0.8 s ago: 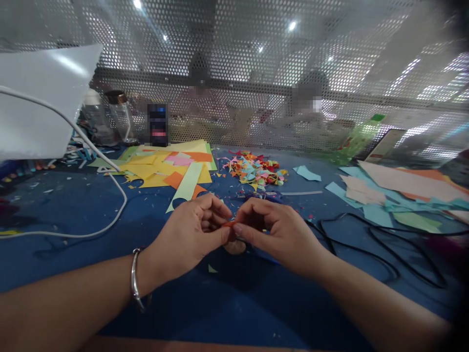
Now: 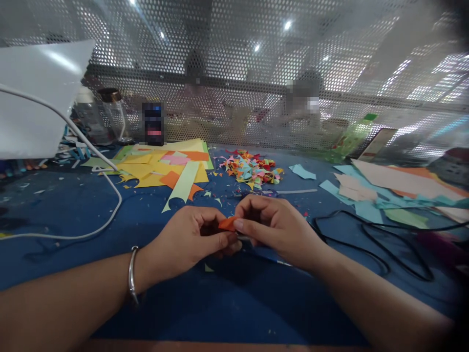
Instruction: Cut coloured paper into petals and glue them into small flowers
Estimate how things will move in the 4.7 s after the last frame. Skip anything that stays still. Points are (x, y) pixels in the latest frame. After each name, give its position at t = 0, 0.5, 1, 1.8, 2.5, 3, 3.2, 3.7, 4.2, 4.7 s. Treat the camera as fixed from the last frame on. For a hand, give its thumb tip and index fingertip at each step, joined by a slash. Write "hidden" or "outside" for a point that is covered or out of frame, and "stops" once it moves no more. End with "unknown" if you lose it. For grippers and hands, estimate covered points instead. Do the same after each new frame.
orange paper petal: (228, 224) (230, 226) (235, 221) (228, 223) (224, 244) (222, 252) (223, 252) (222, 252) (223, 230) (224, 222)
light green paper petal: hidden hidden hidden hidden (194, 223) (194, 223) (194, 223) (196, 224) (206, 217) (205, 222)
left hand: (244, 238)/(235, 243) (242, 240)/(235, 249) (242, 225)/(235, 241) (241, 232)/(233, 241) (199, 224)/(197, 213) (193, 216)/(192, 209) (184, 216)/(189, 206) (192, 219)/(191, 219) (213, 216)/(210, 211) (229, 225)/(226, 216)
right hand: (233, 224)/(240, 226) (232, 225)/(241, 228) (234, 221)/(245, 223) (233, 220)/(242, 226) (230, 241)/(233, 248) (231, 243)/(236, 254) (231, 245)/(235, 254) (232, 246)/(234, 255) (235, 226)/(236, 236) (236, 221)/(235, 228)

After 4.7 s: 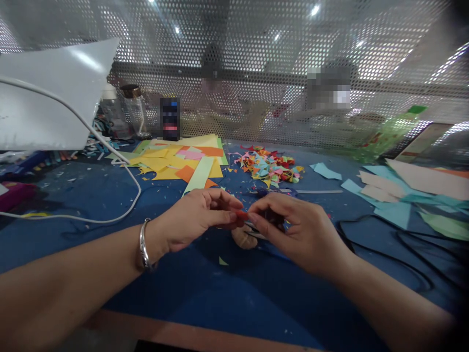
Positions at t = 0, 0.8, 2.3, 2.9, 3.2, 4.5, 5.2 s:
orange paper petal: (241, 215) (238, 209) (239, 248) (238, 254) stops
light green paper petal: (221, 214) (220, 222) (221, 225) (235, 208) (240, 213) stops
left hand: (245, 219)/(242, 210) (241, 202)/(235, 201) (224, 226)/(223, 217) (245, 204)/(234, 205) (249, 211)/(239, 210) (257, 220)/(251, 219) (251, 220)/(251, 219)
right hand: (253, 216)/(252, 223) (252, 213)/(248, 217) (244, 249)/(247, 260) (252, 223)/(244, 219) (251, 221)/(249, 229) (255, 211)/(254, 219) (254, 211)/(254, 220)

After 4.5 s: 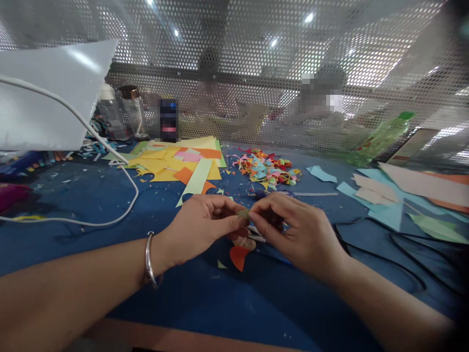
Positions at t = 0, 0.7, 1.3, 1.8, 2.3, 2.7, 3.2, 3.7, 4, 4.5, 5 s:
light green paper petal: (243, 216) (243, 217) (246, 210) (238, 215) (238, 219) (242, 215) (245, 216) (244, 221) (234, 206) (241, 212) (240, 216)
left hand: (256, 223)/(251, 221) (251, 223)/(251, 222) (248, 213)/(248, 219) (246, 226)/(243, 224) (238, 230)/(234, 232) (233, 218)/(233, 216) (243, 219)/(238, 220) (240, 222)/(242, 223) (240, 210)/(231, 207) (246, 217)/(242, 220) (257, 230)/(248, 226)
right hand: (254, 214)/(254, 222) (254, 214)/(254, 223) (253, 215)/(251, 218) (251, 216)/(252, 228) (248, 220)/(251, 232) (252, 218)/(255, 229) (251, 220)/(253, 229) (250, 220)/(253, 229) (255, 215)/(252, 215) (251, 224)/(245, 225) (252, 219)/(250, 225)

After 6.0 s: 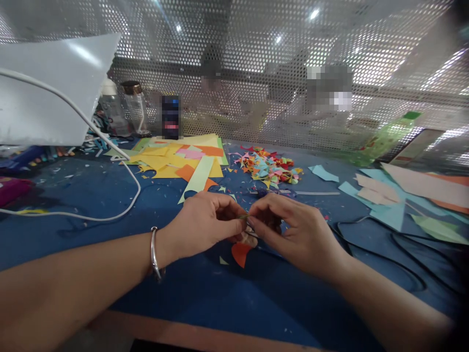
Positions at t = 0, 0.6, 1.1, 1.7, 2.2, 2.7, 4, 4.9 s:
orange paper petal: (240, 254) (240, 254) (240, 254) (242, 228) (245, 218) (244, 213) (245, 216) (244, 205)
light green paper petal: (243, 222) (244, 219) (253, 224) (253, 217) (249, 217) (246, 211) stops
left hand: (249, 229)/(247, 226) (253, 226)/(243, 234) (261, 232)/(255, 240) (242, 225)/(243, 227) (252, 212)/(246, 215) (250, 208)/(246, 206) (247, 207)/(247, 204) (249, 208)/(236, 189)
right hand: (253, 218)/(252, 225) (253, 220)/(257, 226) (257, 221)/(265, 229) (262, 218)/(266, 226) (258, 219)/(258, 225) (255, 219)/(251, 215) (249, 212)/(248, 214) (247, 213)/(252, 218)

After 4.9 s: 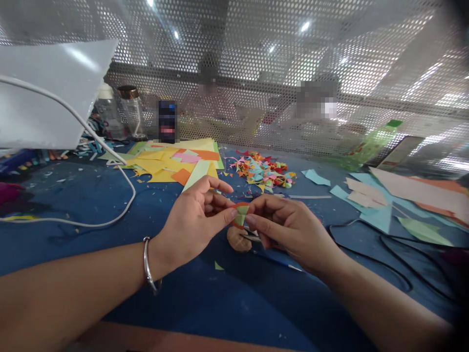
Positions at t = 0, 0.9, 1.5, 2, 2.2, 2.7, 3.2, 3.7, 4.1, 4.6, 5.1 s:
orange paper petal: (239, 210) (241, 208) (240, 207) (238, 207) (238, 208) (233, 212) (244, 214) (242, 200) (220, 181) stops
light green paper petal: (242, 213) (244, 215) (244, 211) (244, 211) (242, 210) (235, 212) (249, 223) (238, 212) (218, 192) stops
blue hot glue gun: (276, 197) (276, 197) (276, 197) (276, 197) (276, 197) (276, 197) (276, 197) (276, 197) (276, 197) (291, 190) (324, 162)
left hand: (243, 212)/(231, 194) (247, 212)/(233, 193) (249, 213)/(230, 197) (246, 219)/(232, 199) (244, 216)/(230, 199) (240, 215)/(228, 201) (244, 224)/(252, 217) (234, 212)/(235, 213) (223, 192)/(213, 192) stops
right hand: (242, 218)/(247, 222) (244, 217)/(251, 225) (244, 214)/(250, 224) (245, 215)/(248, 222) (244, 215)/(245, 222) (243, 219)/(239, 222) (251, 208)/(251, 223) (255, 206)/(256, 206) (286, 205)/(296, 210) (286, 198)/(291, 199) (320, 164)/(318, 177)

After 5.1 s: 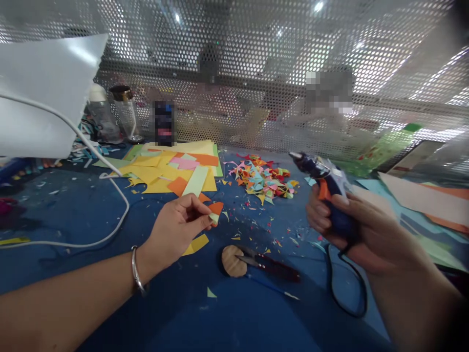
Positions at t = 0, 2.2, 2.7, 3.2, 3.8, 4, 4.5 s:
blue hot glue gun: (330, 191) hidden (280, 225) (281, 224) (281, 224) (282, 220) (278, 216)
left hand: (215, 218)/(208, 217) (214, 224)/(210, 227) (214, 224)/(210, 227) (215, 223)/(210, 227) (212, 223)/(209, 224) (215, 221)/(208, 221) (223, 226)/(216, 219)

